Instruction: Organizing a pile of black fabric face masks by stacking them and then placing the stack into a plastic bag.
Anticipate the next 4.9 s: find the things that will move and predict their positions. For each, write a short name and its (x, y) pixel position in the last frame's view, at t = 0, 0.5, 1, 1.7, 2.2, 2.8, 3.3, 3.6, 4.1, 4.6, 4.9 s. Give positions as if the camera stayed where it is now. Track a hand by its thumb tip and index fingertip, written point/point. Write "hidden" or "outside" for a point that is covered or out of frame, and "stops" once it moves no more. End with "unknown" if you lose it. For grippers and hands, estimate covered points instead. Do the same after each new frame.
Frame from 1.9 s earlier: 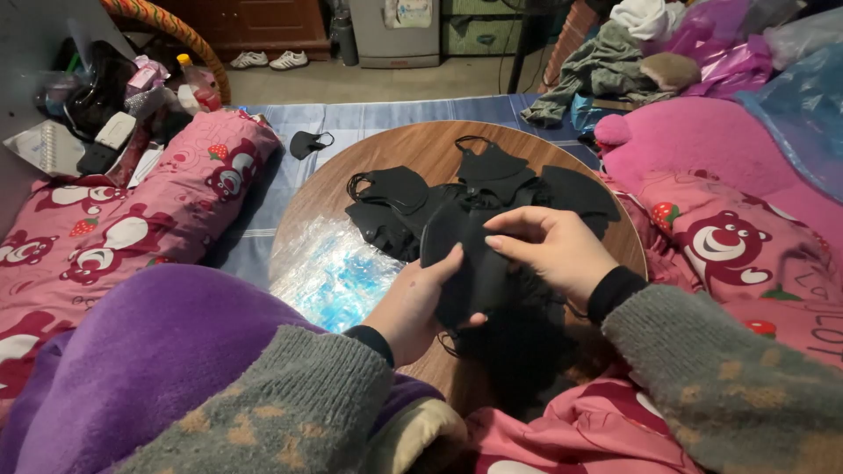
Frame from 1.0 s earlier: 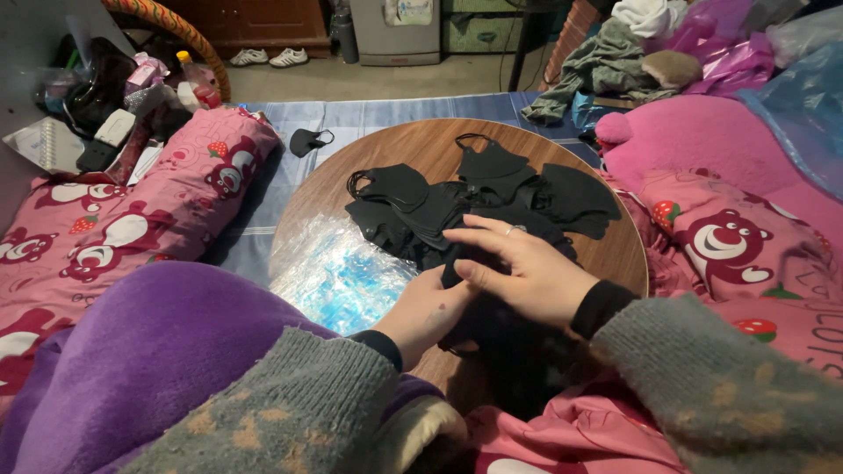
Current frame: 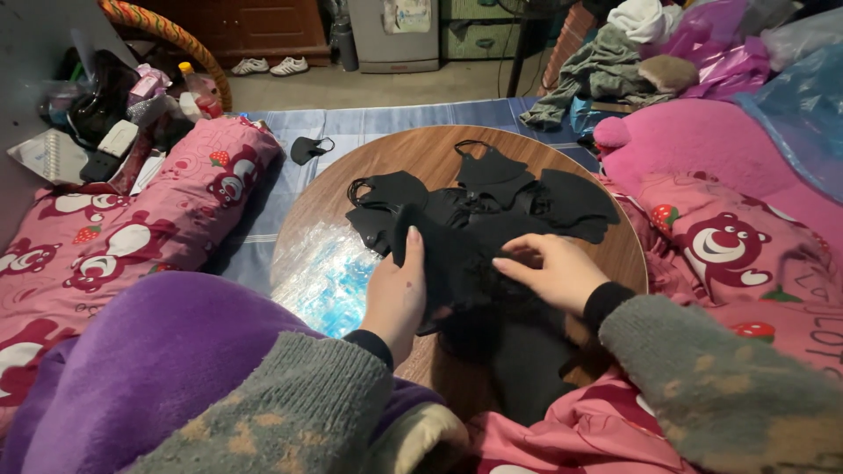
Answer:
stack of black face masks: (437, 266) (437, 269) (437, 269) (438, 269) (439, 270) (439, 271) (432, 267) (443, 272) (459, 268) (469, 283) (470, 292)
black fabric face mask: (507, 230) (511, 239) (510, 239) (512, 236) (516, 240) (502, 187) (471, 262) (471, 262) hidden hidden hidden
left hand: (418, 220)/(430, 255) (419, 226)/(426, 260) (421, 228)/(426, 260) (423, 230)/(431, 258) (424, 229)/(431, 259) (425, 234)/(432, 266) (427, 216)/(469, 248) (444, 223)/(476, 252) (470, 249)/(478, 262) (491, 282)/(480, 295) (484, 269)/(477, 293)
right hand: (496, 265)/(503, 251) (514, 263)/(553, 259) (526, 274)/(544, 263) (518, 247)/(536, 266) (550, 248)/(551, 257) (539, 171)/(541, 164) (494, 237)/(497, 220) (491, 240)/(492, 223) (477, 234)/(490, 198) (460, 254)/(460, 193) (455, 265)/(443, 235)

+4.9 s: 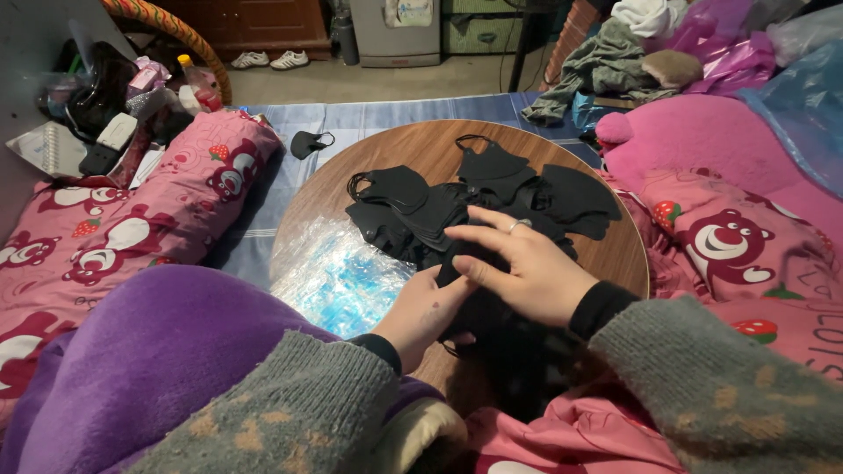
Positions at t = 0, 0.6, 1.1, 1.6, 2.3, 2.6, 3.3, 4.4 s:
stack of black face masks: (472, 287) (457, 258) (434, 251) (444, 258) (446, 261) (447, 262) (447, 263) (436, 267)
black fabric face mask: hidden hidden (512, 234) (515, 236) (522, 235) (515, 234) (517, 230) (464, 254)
left hand: (486, 264)/(478, 289) (457, 224)/(466, 255) (429, 219)/(434, 244) (437, 226)/(443, 250) (441, 231)/(443, 255) (442, 229)/(444, 255) (442, 235)/(443, 257) (403, 190)/(448, 233)
right hand: (457, 260)/(445, 230) (490, 265)/(489, 242) (525, 254)/(554, 237) (521, 262)/(552, 257) (544, 274)/(549, 267) (552, 245)/(553, 250) (551, 211)/(559, 216) (492, 235)/(496, 232)

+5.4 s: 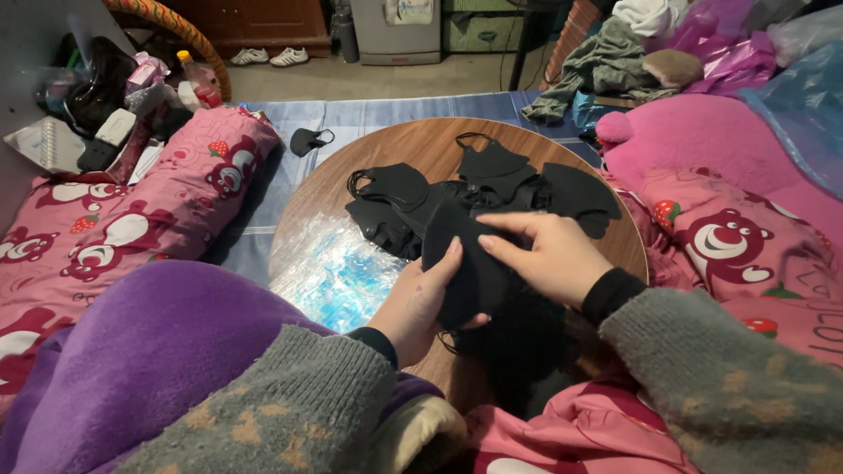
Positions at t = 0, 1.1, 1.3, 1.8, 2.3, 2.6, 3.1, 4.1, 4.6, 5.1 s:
stack of black face masks: (464, 266) (469, 266) (469, 276) (476, 291) (446, 245) (407, 240) (411, 244) (421, 248) stops
black fabric face mask: (531, 365) (531, 365) (531, 365) (531, 365) (531, 365) (531, 365) (531, 365) (538, 367) (572, 340) (569, 216)
left hand: (467, 236)/(477, 258) (482, 242)/(484, 265) (494, 264)/(481, 285) (491, 266)/(482, 300) (422, 203)/(427, 233) (382, 199)/(401, 233) (383, 214)/(424, 239) (402, 209)/(413, 248) (409, 207)/(419, 251) (409, 209)/(417, 251)
right hand: (483, 241)/(478, 219) (481, 246)/(484, 218) (470, 252)/(467, 228) (471, 250)/(457, 238) (505, 262)/(504, 250) (465, 324)/(489, 295) (491, 397)/(479, 333) (527, 366)/(557, 330) (559, 288)/(569, 294) (575, 175)/(576, 187)

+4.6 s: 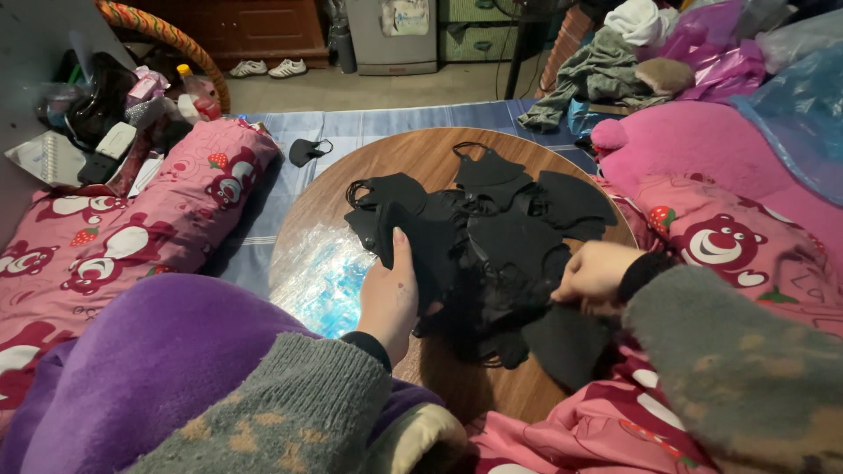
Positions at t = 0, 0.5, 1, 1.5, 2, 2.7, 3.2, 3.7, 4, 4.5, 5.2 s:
stack of black face masks: (420, 257) (423, 258) (430, 260) (445, 273) (470, 272) (469, 284) (466, 282) (467, 262) (444, 244) (425, 245) (432, 252)
black fabric face mask: (568, 345) (561, 223) (485, 236) (477, 258) hidden hidden hidden hidden hidden hidden hidden
left hand: (406, 216)/(416, 258) (406, 218)/(415, 259) (434, 213)/(452, 255) (430, 212)/(469, 254) (487, 259)/(487, 273) (480, 271)/(470, 277) (456, 296)/(467, 296) (466, 247)/(472, 278) (441, 220)/(437, 242) (416, 227)/(411, 248) (427, 238)/(427, 255)
right hand: (556, 293)/(566, 299) (568, 182)/(570, 194) (514, 205)/(516, 207) (496, 213)/(504, 218) (471, 232)/(481, 205) (448, 264)/(437, 229) (441, 290)/(432, 255) (476, 272)/(482, 214) (503, 243)/(503, 228) (502, 389)/(562, 350) (531, 337)/(558, 335)

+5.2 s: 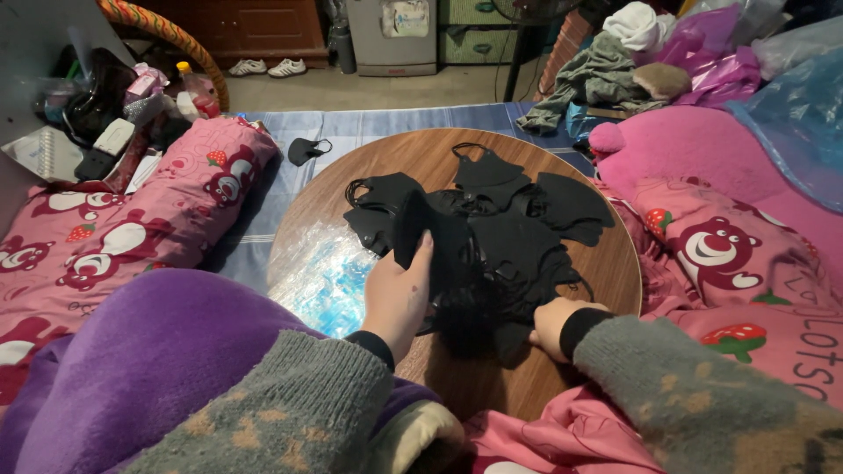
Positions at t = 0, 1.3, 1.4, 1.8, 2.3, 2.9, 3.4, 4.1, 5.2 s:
stack of black face masks: (433, 250) (437, 254) (437, 254) (437, 257) (436, 257) (430, 257) (447, 296) (448, 273) (469, 273)
black fabric face mask: (511, 242) (511, 242) (511, 242) (511, 242) (514, 240) (517, 233) (464, 245) (473, 261) hidden
left hand: (429, 236)/(428, 253) (430, 243)/(431, 265) (431, 243)/(431, 265) (431, 244)/(428, 263) (433, 244)/(432, 265) (428, 229)/(422, 260) (467, 331)/(460, 286) (441, 205)/(465, 243) (488, 256)/(481, 281)
right hand: (529, 336)/(556, 334) (524, 278)/(542, 285) (523, 275)/(544, 282) (526, 288)/(545, 284) (526, 266)/(537, 276) (554, 231)/(556, 234) (517, 236)/(512, 228) (492, 242)/(491, 222) (483, 246)/(475, 227)

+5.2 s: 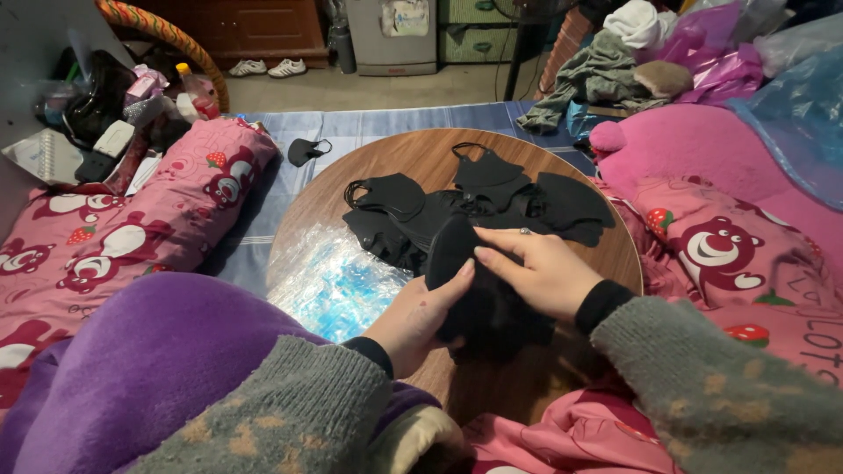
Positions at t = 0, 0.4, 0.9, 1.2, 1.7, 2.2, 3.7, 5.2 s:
stack of black face masks: (466, 276) (469, 285) (468, 295) (472, 273) (456, 256) (497, 289) (508, 280) (507, 282)
clear plastic bag with blue print: (336, 283) (336, 283) (336, 283) (336, 283) (336, 283) (336, 283) (357, 287) (391, 284)
left hand: (484, 260)/(478, 284) (486, 285)/(474, 305) (471, 283)/(458, 307) (472, 258)/(469, 293) (447, 233)/(448, 261) (491, 282)/(479, 302) (393, 323)/(343, 304) (398, 304)/(391, 310)
right hand: (480, 250)/(473, 230) (470, 249)/(456, 200) (449, 263)/(441, 230) (477, 289)/(477, 264) (511, 275)/(504, 248) (476, 247)/(476, 262) (502, 229)/(503, 246) (498, 233)/(496, 247)

